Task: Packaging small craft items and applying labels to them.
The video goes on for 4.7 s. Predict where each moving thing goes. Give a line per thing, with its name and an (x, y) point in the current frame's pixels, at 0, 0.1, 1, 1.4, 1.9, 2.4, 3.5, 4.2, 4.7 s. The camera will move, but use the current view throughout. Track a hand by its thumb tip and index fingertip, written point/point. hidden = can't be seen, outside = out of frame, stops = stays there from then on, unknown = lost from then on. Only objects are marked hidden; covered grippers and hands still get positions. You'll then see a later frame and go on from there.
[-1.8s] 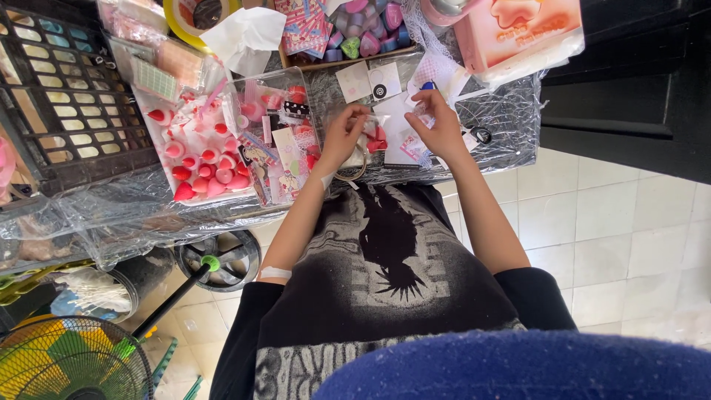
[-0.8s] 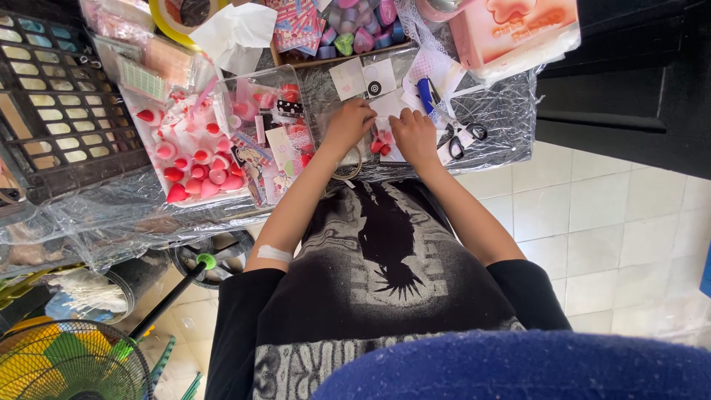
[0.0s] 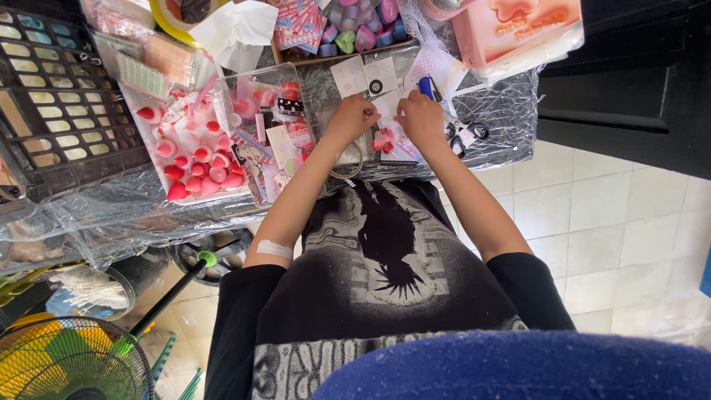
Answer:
left hand: (377, 117)/(374, 113) (377, 115)/(374, 113) (365, 129)/(364, 128) (364, 134)/(364, 130) (365, 136)/(376, 121) (365, 145)/(375, 129) (366, 127)/(360, 122) stops
right hand: (396, 120)/(401, 113) (397, 120)/(401, 114) (404, 118)/(406, 119) (397, 125)/(402, 123) (395, 123)/(398, 107) (384, 124)/(385, 119) (375, 128)/(379, 115) stops

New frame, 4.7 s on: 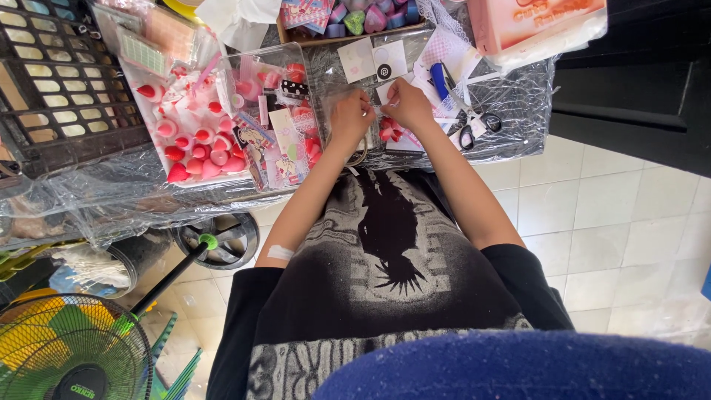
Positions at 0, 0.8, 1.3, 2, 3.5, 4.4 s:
left hand: (372, 110)/(368, 100) (373, 112)/(367, 99) (371, 122)/(378, 109) (371, 122)/(368, 113) (370, 121)/(370, 112) (384, 118)/(378, 111)
right hand: (382, 112)/(393, 97) (382, 110)/(392, 94) (382, 110)/(392, 94) (398, 111)/(405, 97) (406, 113)/(418, 96) (414, 119)/(414, 112)

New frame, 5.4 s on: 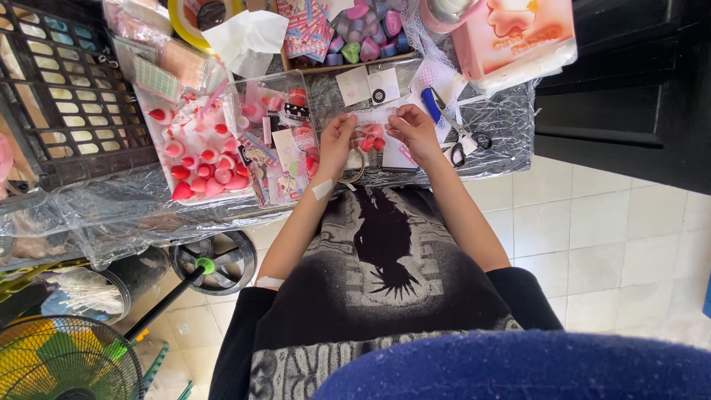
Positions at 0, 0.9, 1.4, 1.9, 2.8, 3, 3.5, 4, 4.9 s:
small clear bag of red and pink items: (371, 134) (369, 134) (370, 136) (371, 133) (377, 123) (379, 132) (357, 139) (363, 146) (367, 146)
left hand: (352, 119)/(357, 118) (348, 121)/(351, 117) (346, 121)/(352, 119) (352, 124)/(357, 116) (378, 153)/(381, 145) (373, 145)/(376, 136) (334, 129)/(342, 124) (345, 131)/(355, 135) (350, 132)/(361, 134)
right hand: (393, 119)/(396, 117) (392, 117)/(388, 117) (392, 117)/(387, 118) (394, 113)/(389, 112) (400, 111)/(389, 101) (400, 111)/(396, 105) (397, 104)/(395, 94) (458, 118)/(461, 112) (405, 109)/(404, 102)

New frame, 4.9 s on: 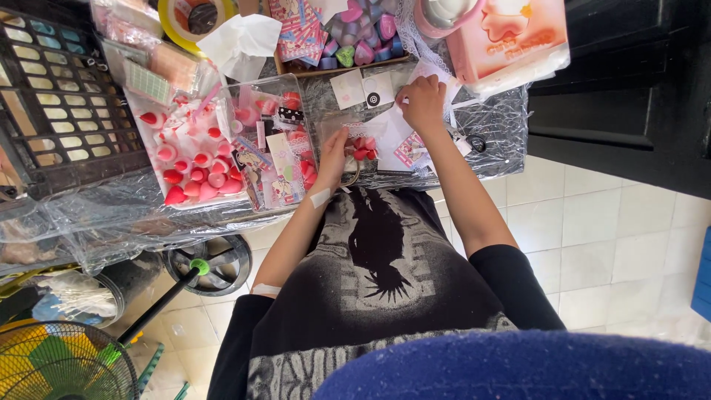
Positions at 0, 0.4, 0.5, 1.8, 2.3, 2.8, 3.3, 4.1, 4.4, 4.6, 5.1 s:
small clear bag of red and pink items: (363, 143) (363, 145) (363, 145) (363, 142) (361, 140) (360, 141) (357, 139) (349, 132) (347, 130) (347, 130) (355, 130)
blue stapler: (425, 103) (425, 103) (425, 103) (425, 103) (425, 103) (425, 103) (425, 103) (425, 103) (425, 103) (418, 95) (402, 88)
small white ribbon bow: hidden hidden hidden (359, 123) (360, 123) (359, 124) (362, 122) (351, 114) (350, 112) (350, 110) (359, 112)
left hand: (345, 129)/(357, 132) (345, 130)/(357, 132) (344, 129)/(357, 132) (354, 128)/(361, 128) (355, 127)/(360, 127) (354, 126)/(360, 126) (350, 124)/(356, 125) (338, 117)/(345, 118) (336, 114)/(342, 117) (337, 114)/(342, 116) (349, 116)/(354, 117)
right hand: (400, 106)/(400, 99) (394, 110)/(397, 93) (395, 110)/(397, 95) (364, 127)/(370, 119) (370, 124)/(368, 116) (370, 125)/(371, 118) (381, 106)/(375, 104) (457, 142)/(477, 126) (439, 116)/(445, 99) (419, 106)/(432, 87) (381, 93)/(399, 86)

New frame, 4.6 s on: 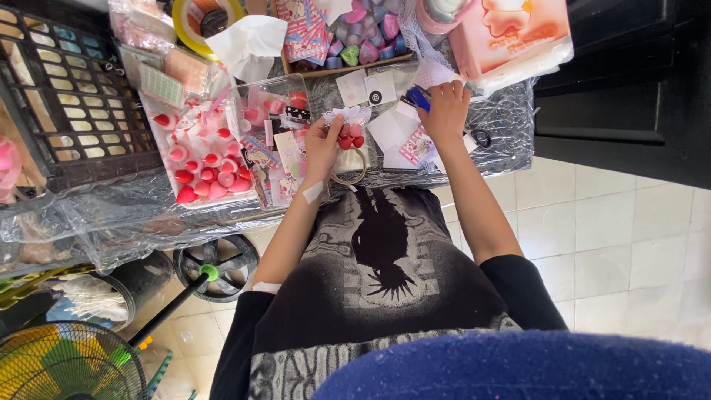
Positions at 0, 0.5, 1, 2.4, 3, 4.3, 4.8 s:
blue stapler: (419, 99) (403, 91) (382, 96) (375, 94) (376, 93) (398, 71) (378, 92)
left hand: (339, 117)/(345, 120) (351, 119)/(357, 121) (353, 122)/(359, 119) (349, 115)/(354, 116) (350, 118)/(356, 115) (350, 117)/(357, 117) (358, 120)/(353, 124)
right hand: (421, 110)/(433, 91) (382, 97)/(400, 90) (367, 114)/(378, 99) (361, 111)/(371, 86) (363, 112)/(373, 88) (368, 75)/(383, 69) (394, 70)/(388, 63)

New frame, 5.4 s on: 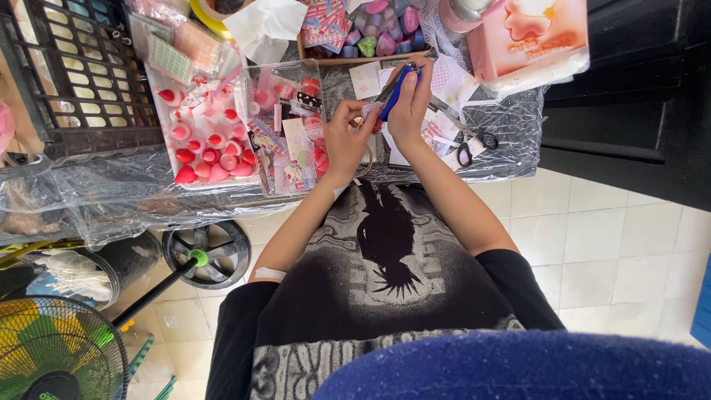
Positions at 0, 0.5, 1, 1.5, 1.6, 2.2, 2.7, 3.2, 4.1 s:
blue stapler: (396, 91) (398, 92) (407, 91) (421, 88) (422, 88) (406, 85) (401, 91) (409, 91) (414, 90)
right hand: (412, 72)/(405, 65) (417, 73)/(409, 66) (388, 102)/(401, 81) (400, 95)/(412, 81) (397, 96)/(412, 81) (390, 102)/(400, 74) (384, 106)/(393, 84) (387, 109)/(399, 87) (391, 106)/(407, 83)

